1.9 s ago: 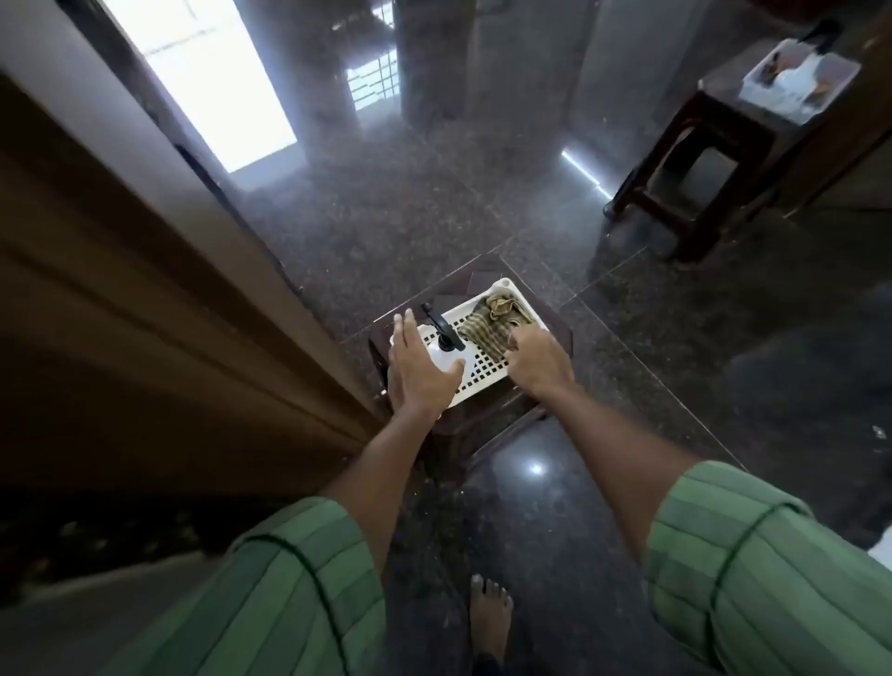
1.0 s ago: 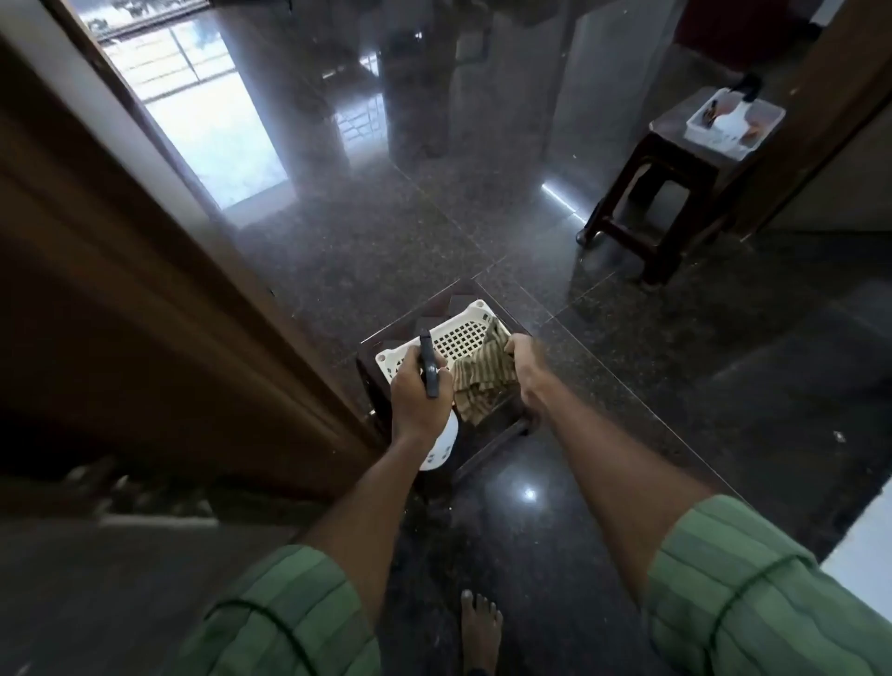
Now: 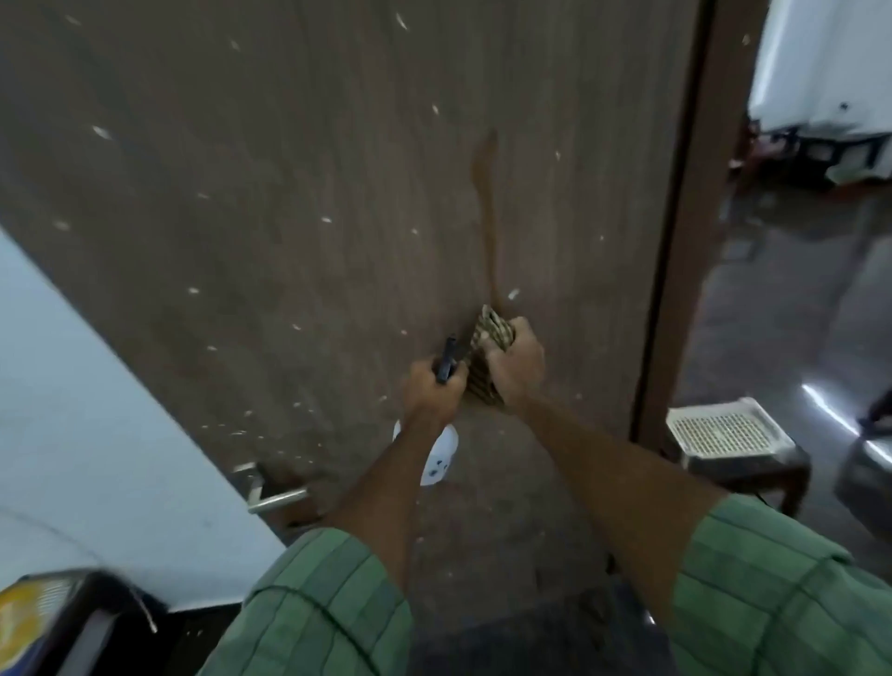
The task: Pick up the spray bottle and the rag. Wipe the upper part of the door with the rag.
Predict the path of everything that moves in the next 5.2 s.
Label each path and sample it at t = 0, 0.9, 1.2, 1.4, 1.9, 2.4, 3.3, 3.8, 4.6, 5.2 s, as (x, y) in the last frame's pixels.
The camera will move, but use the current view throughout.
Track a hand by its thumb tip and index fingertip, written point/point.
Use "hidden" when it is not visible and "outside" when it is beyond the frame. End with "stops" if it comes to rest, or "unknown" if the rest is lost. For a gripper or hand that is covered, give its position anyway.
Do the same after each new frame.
white spray bottle with black nozzle: (435, 429) outside outside outside outside outside outside outside outside outside
brown striped rag: (486, 351) outside outside outside outside outside outside outside outside outside
left hand: (458, 370)/(453, 387) outside outside outside outside outside outside outside outside outside
right hand: (488, 338)/(499, 342) outside outside outside outside outside outside outside outside outside

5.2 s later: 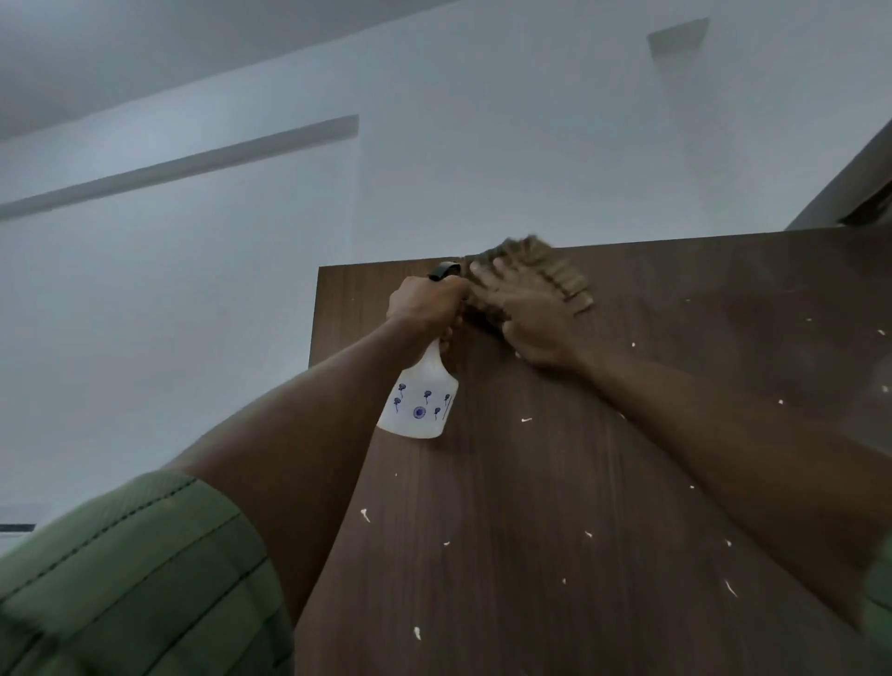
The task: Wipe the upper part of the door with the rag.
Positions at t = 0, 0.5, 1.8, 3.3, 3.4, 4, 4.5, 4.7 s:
white spray bottle with black nozzle: (426, 372) (460, 372) (535, 375) (708, 362) (717, 364) (808, 357) (846, 377) (866, 385)
brown striped rag: (530, 276) (538, 341) (670, 246) (815, 238) (798, 284) outside outside outside
left hand: (462, 292)/(462, 306) (505, 290)/(501, 301) (583, 295)/(583, 306) (763, 282)/(763, 296) (772, 283)/(771, 297) (866, 268)/(869, 284) outside outside
right hand: (502, 314)/(463, 279) (570, 365)/(505, 357) (666, 290)/(613, 248) (807, 284)/(742, 248) (802, 336)/(731, 318) (891, 283)/(824, 239) outside/(843, 298) outside/(853, 253)

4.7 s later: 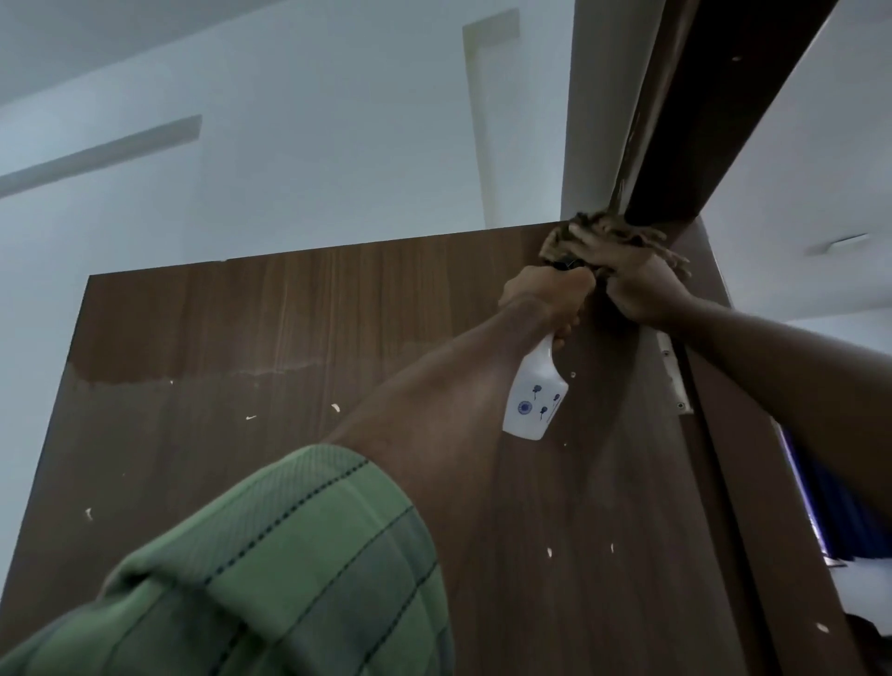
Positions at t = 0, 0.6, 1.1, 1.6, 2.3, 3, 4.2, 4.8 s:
white spray bottle with black nozzle: (538, 371) (532, 394) (511, 423) (518, 431) (510, 474) (489, 463) (369, 451) (331, 444)
brown striped rag: (610, 247) (611, 281) (603, 341) (621, 314) (633, 398) (612, 381) (467, 326) (428, 349)
left hand: (582, 286)/(582, 306) (571, 308)/(573, 329) (555, 333)/(556, 356) (562, 344)/(568, 365) (565, 388)/(563, 412) (522, 377)/(533, 397) (402, 365)/(405, 377) (372, 362)/(374, 376)
right hand: (617, 280)/(568, 244) (599, 328)/(559, 299) (601, 383)/(547, 345) (631, 350)/(577, 312) (641, 438)/(581, 399) (605, 425)/(551, 381) (498, 355)/(447, 316) (426, 385)/(422, 329)

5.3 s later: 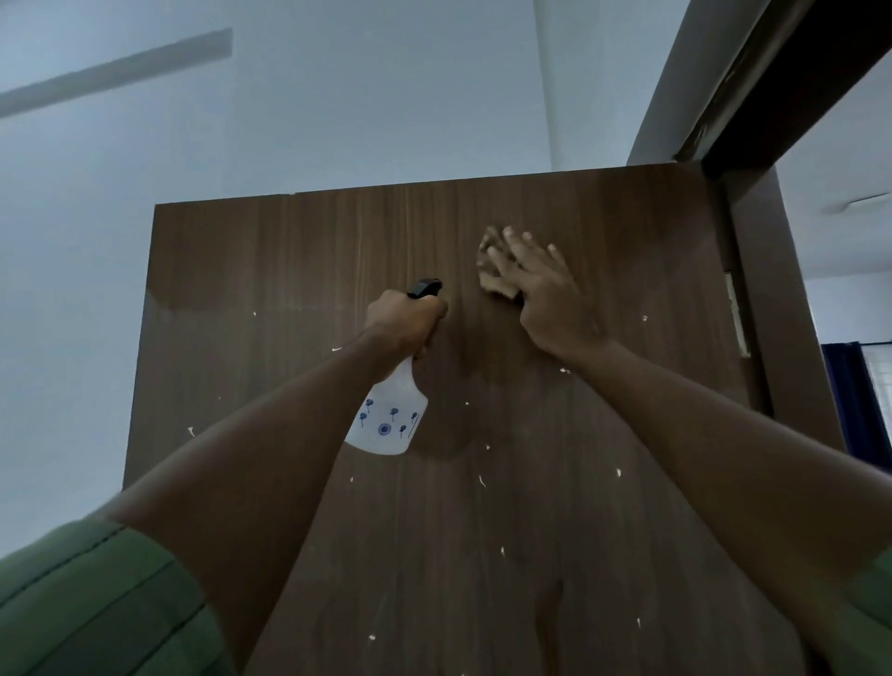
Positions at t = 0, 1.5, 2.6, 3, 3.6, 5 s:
white spray bottle with black nozzle: (397, 385) (439, 406) (264, 432) (213, 425) (164, 435) (80, 439)
brown striped rag: (502, 265) (523, 299) (363, 293) (336, 289) (265, 367) (171, 353)
left hand: (436, 311)/(437, 325) (481, 326)/(483, 348) (309, 353)/(304, 373) (259, 346)/(262, 363) (221, 348)/(215, 369) (139, 356)/(132, 378)
right hand: (535, 287)/(495, 245) (564, 335)/(519, 284) (399, 312)/(350, 276) (371, 315)/(330, 273) (277, 366)/(232, 354) (186, 360)/(141, 348)

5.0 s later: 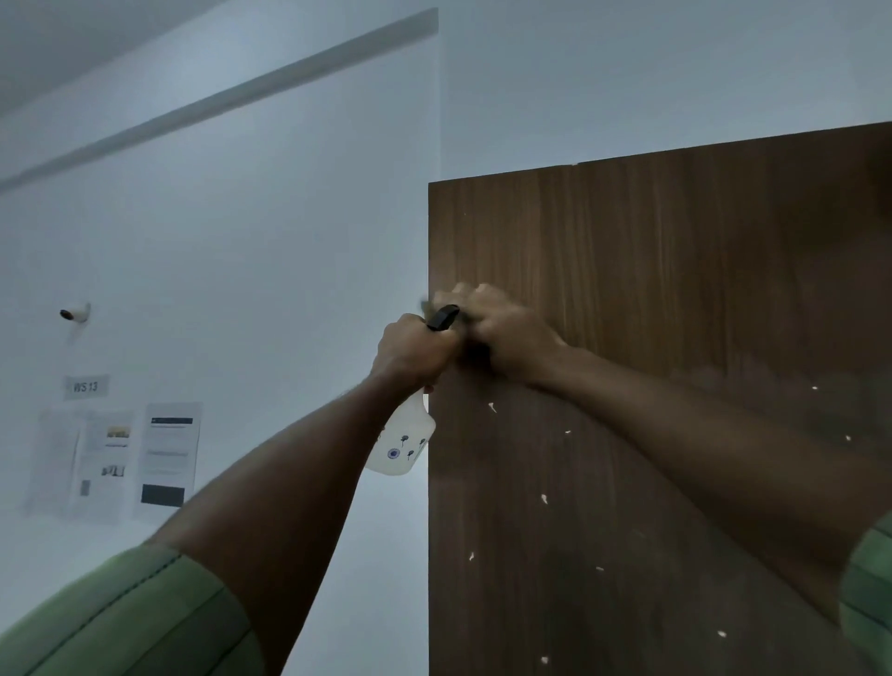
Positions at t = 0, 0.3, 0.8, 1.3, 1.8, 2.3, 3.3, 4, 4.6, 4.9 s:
white spray bottle with black nozzle: (410, 410) (392, 396) (391, 392) (381, 488) (388, 474) (415, 467) (491, 485) (558, 506) (623, 489) (649, 478)
brown striped rag: (467, 329) (459, 265) (445, 316) (446, 325) (453, 383) (497, 350) (569, 410) (638, 404) (697, 413) (720, 366)
left hand: (459, 330)/(444, 352) (435, 323)/(426, 341) (428, 320)/(424, 337) (431, 411)/(418, 431) (427, 392)/(420, 424) (454, 385)/(453, 408) (527, 399)/(529, 420) (589, 419)/(595, 442) (657, 403)/(665, 424) (679, 394)/(689, 415)
right hand: (480, 337)/(439, 324) (488, 285)/(443, 259) (476, 330)/(428, 304) (479, 336)/(429, 312) (482, 390)/(439, 371) (528, 379)/(487, 335) (584, 417)/(567, 403) (673, 406)/(639, 395) (729, 417)/(697, 406) (759, 372)/(720, 357)

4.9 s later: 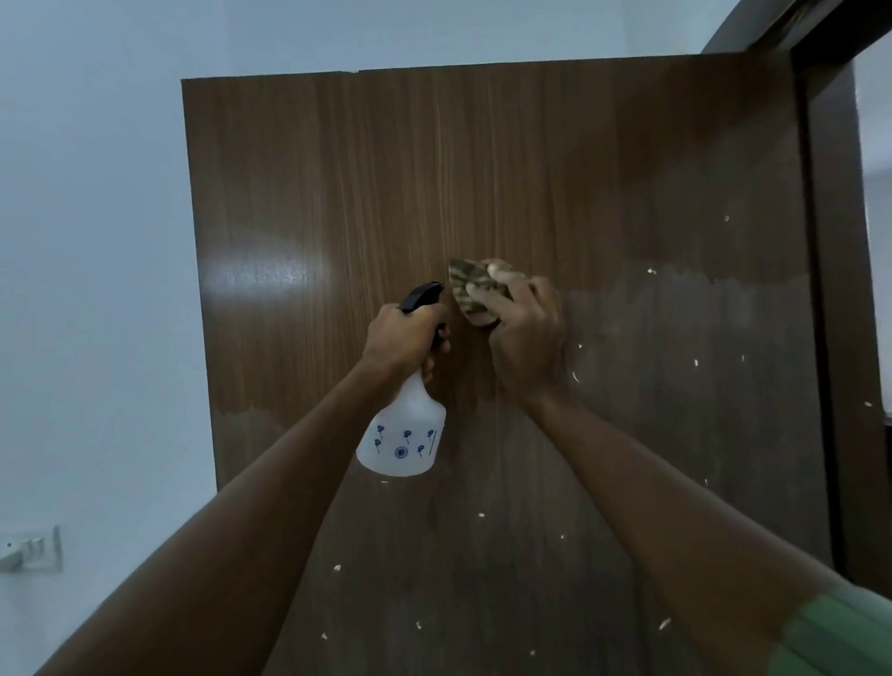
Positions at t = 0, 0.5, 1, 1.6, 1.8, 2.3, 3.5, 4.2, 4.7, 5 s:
white spray bottle with black nozzle: (411, 397) (433, 382) (480, 388) (529, 378) (546, 368) (578, 363) (634, 368) (703, 371) (731, 374) (734, 390)
brown striped rag: (481, 290) (511, 281) (546, 332) (588, 335) (606, 285) (634, 323) (709, 285) (774, 288) (802, 266) (792, 326)
left hand: (441, 317)/(446, 336) (472, 298)/(476, 319) (515, 307)/(520, 328) (560, 299)/(568, 318) (583, 288)/(587, 307) (617, 284)/(621, 303) (669, 296)/(674, 310) (743, 303)/(748, 316) (774, 307)/(779, 320) (774, 322)/(781, 335)
right hand: (510, 293)/(482, 281) (540, 299)/(511, 279) (562, 338)/(545, 327) (614, 335)/(587, 329) (632, 301)/(606, 286) (656, 333)/(632, 318) (731, 295)/(708, 286) (796, 290)/(777, 286) (833, 272)/(800, 263) (805, 327)/(785, 322)

